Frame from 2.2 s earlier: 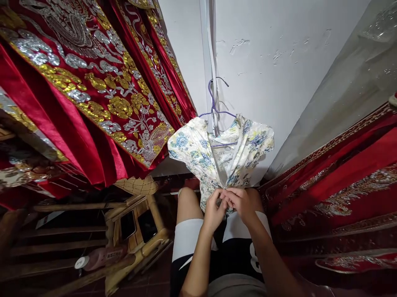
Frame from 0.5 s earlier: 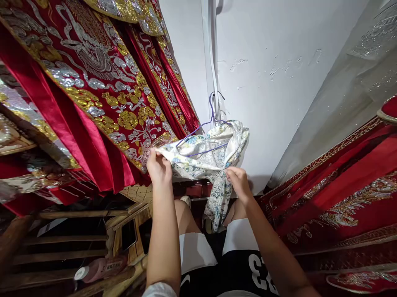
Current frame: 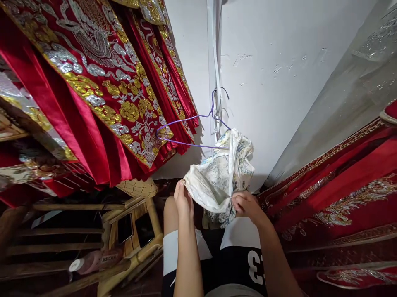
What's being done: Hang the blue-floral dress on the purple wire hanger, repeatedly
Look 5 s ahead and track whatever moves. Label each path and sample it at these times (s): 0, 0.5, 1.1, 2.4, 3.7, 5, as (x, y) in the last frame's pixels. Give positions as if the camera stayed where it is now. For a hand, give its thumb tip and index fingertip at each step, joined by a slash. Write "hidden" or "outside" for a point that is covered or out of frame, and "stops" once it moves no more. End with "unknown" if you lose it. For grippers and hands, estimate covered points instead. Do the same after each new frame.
white dress with blue floral print: (220, 180) (235, 186) (230, 210) (216, 183) (224, 170) (177, 220)
purple wire hanger: (205, 132) (205, 132) (205, 132) (229, 133) (218, 125) (173, 191)
left hand: (183, 181)/(185, 183) (240, 203)/(242, 208) (215, 207)/(209, 214) (189, 143)/(195, 133) (190, 131)/(185, 134) (188, 139)/(194, 165)
right hand: (230, 198)/(240, 211) (238, 182)/(223, 195) (239, 189)/(235, 192) (243, 161)/(231, 152) (276, 144)/(251, 141) (231, 161)/(233, 169)

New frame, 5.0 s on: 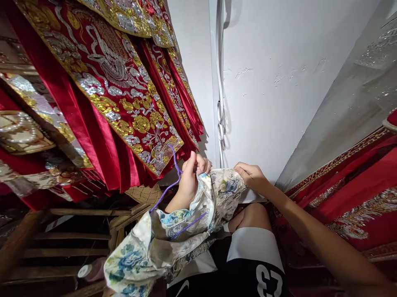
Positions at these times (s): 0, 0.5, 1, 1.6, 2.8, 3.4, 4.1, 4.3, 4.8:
white dress with blue floral print: (183, 227) (189, 221) (224, 168) (218, 179) (223, 175) (223, 174) (224, 173) (226, 173) (226, 177)
purple wire hanger: (180, 198) (189, 196) (229, 124) (222, 142) stops
left hand: (194, 148)/(199, 173) (210, 151)/(212, 160) (184, 163)/(194, 161) (207, 202)/(202, 190) (221, 208)/(220, 202) (226, 207)/(228, 208) (232, 210)/(233, 211) (228, 198)/(229, 196) (227, 146)/(228, 148)
right hand: (235, 168)/(238, 177) (249, 169)/(250, 180) (283, 134)/(279, 139) (261, 185)/(260, 189) (221, 204)/(223, 215) (229, 182)/(228, 193) (229, 138)/(227, 149) (229, 141)/(226, 154) (227, 150)/(228, 161)

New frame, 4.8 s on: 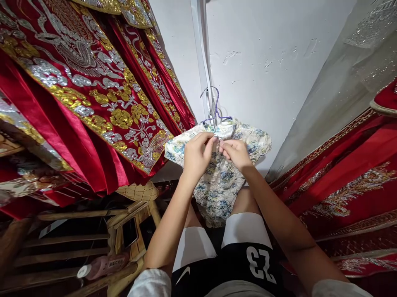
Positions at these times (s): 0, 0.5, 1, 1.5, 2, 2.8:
white dress with blue floral print: (218, 169) (218, 162) (230, 161) (222, 188) (224, 207) (216, 187)
left hand: (217, 138)/(218, 140) (168, 160)/(170, 164) (196, 171)/(198, 173) (206, 165)/(208, 167) (215, 174)/(220, 169) (189, 187)/(181, 192)
right hand: (218, 142)/(220, 153) (223, 177)/(224, 186) (241, 178)/(241, 190) (228, 183)/(229, 193) (215, 179)/(213, 183) (236, 153)/(224, 150)

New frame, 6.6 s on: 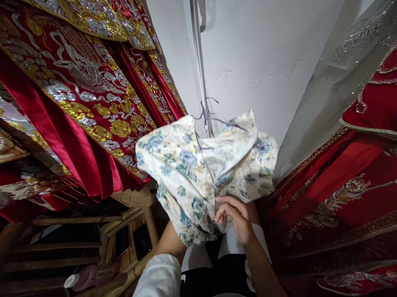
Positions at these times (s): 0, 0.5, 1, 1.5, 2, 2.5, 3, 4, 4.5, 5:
white dress with blue floral print: (202, 175) (200, 182) (200, 178) (205, 177) (210, 172) (207, 172) (206, 172) (199, 169) (218, 190) (219, 213)
right hand: (225, 205)/(215, 201) (216, 197)/(219, 206) (215, 195)/(218, 204) (224, 198)/(226, 209) (210, 207)/(210, 215) (215, 187)/(213, 193) (209, 141)/(206, 147) (216, 188)/(218, 197) (222, 198)/(219, 207) (207, 186)/(208, 199)

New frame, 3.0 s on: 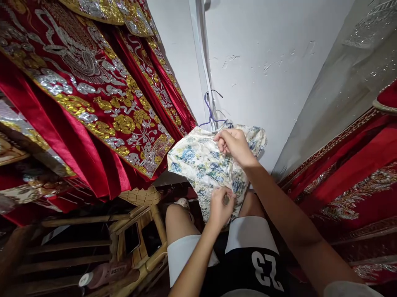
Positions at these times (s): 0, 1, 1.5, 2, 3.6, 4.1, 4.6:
white dress with blue floral print: (216, 167) (208, 164) (229, 185) (234, 210) (222, 178) (229, 165) (218, 174)
purple wire hanger: (213, 125) (213, 125) (213, 125) (213, 125) (222, 131) (214, 126) (214, 126)
left hand: (232, 195)/(233, 197) (148, 162)/(152, 159) (201, 185)/(205, 187) (226, 196)/(228, 178) (184, 149)/(188, 146) unknown
right hand: (218, 135)/(216, 141) (227, 184)/(230, 193) (232, 194)/(230, 203) (219, 182)/(219, 195) (253, 145)/(257, 123) (260, 127)/(254, 131) (260, 140)/(245, 142)

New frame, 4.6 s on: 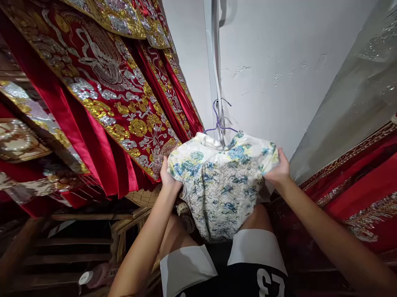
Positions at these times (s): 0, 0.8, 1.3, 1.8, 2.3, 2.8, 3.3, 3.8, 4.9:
white dress with blue floral print: (223, 180) (204, 234) (182, 228) (222, 171) (222, 183) (218, 180) (219, 176) (225, 171) (218, 166)
purple wire hanger: (221, 134) (181, 178) (206, 157) (235, 132) (223, 143) stops
right hand: (268, 148)/(251, 149) (221, 280)/(192, 230) (223, 209)/(224, 173) (253, 154)/(259, 126) (246, 170)/(244, 149) (224, 203)/(229, 214) (233, 204)/(233, 219) (238, 179)/(238, 191) (227, 182)/(229, 194)

